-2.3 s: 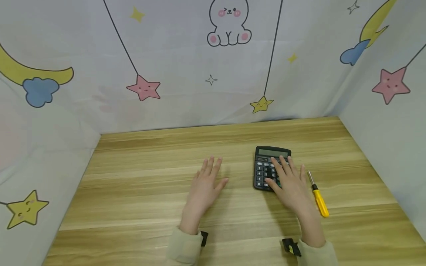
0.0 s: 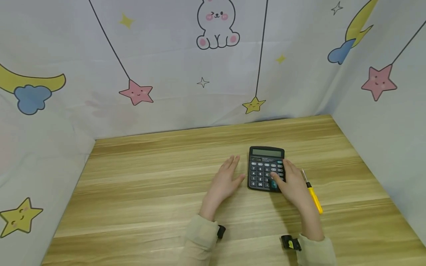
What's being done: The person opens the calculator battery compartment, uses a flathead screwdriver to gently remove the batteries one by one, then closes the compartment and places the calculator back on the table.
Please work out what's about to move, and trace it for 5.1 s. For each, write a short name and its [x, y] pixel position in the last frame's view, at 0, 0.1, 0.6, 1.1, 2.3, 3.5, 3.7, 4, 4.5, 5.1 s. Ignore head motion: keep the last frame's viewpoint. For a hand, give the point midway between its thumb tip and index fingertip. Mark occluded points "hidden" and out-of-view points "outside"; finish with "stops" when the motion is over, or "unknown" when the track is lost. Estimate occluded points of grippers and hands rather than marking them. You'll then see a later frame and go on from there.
left hand: [238, 164] [238, 163] [241, 163] [240, 164] [244, 165] [247, 166] [250, 168] [251, 170] [245, 163] [246, 163]

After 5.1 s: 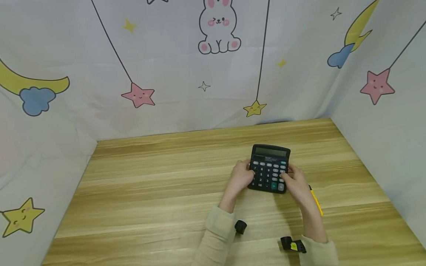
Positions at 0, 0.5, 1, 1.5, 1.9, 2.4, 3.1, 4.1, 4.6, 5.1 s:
black calculator: [269, 168] [271, 167] [271, 167] [272, 166] [273, 166] [273, 165] [273, 162] stops
left hand: [247, 166] [248, 164] [248, 164] [248, 163] [249, 163] [250, 163] [250, 160] [250, 158] stops
right hand: [280, 167] [282, 167] [283, 166] [283, 166] [284, 165] [284, 164] [286, 159] stops

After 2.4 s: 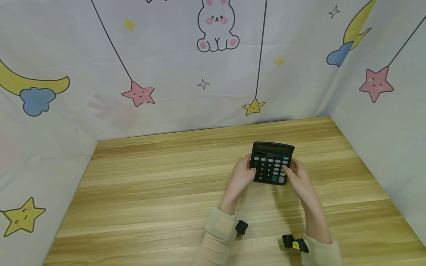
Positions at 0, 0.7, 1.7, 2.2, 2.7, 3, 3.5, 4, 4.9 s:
left hand: [248, 161] [249, 158] [249, 156] [251, 151] [251, 153] [251, 154] [250, 152] [251, 156] [252, 162]
right hand: [283, 161] [285, 157] [288, 153] [289, 154] [287, 155] [286, 157] [285, 155] [282, 159] [278, 165]

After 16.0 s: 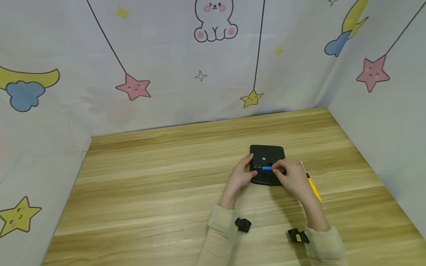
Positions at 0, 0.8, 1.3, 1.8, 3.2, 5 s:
black battery cover: [270, 174] [272, 181] [272, 188] [272, 193] stops
right hand: [268, 170] [268, 176] [269, 182] [268, 186] [267, 188] [274, 180]

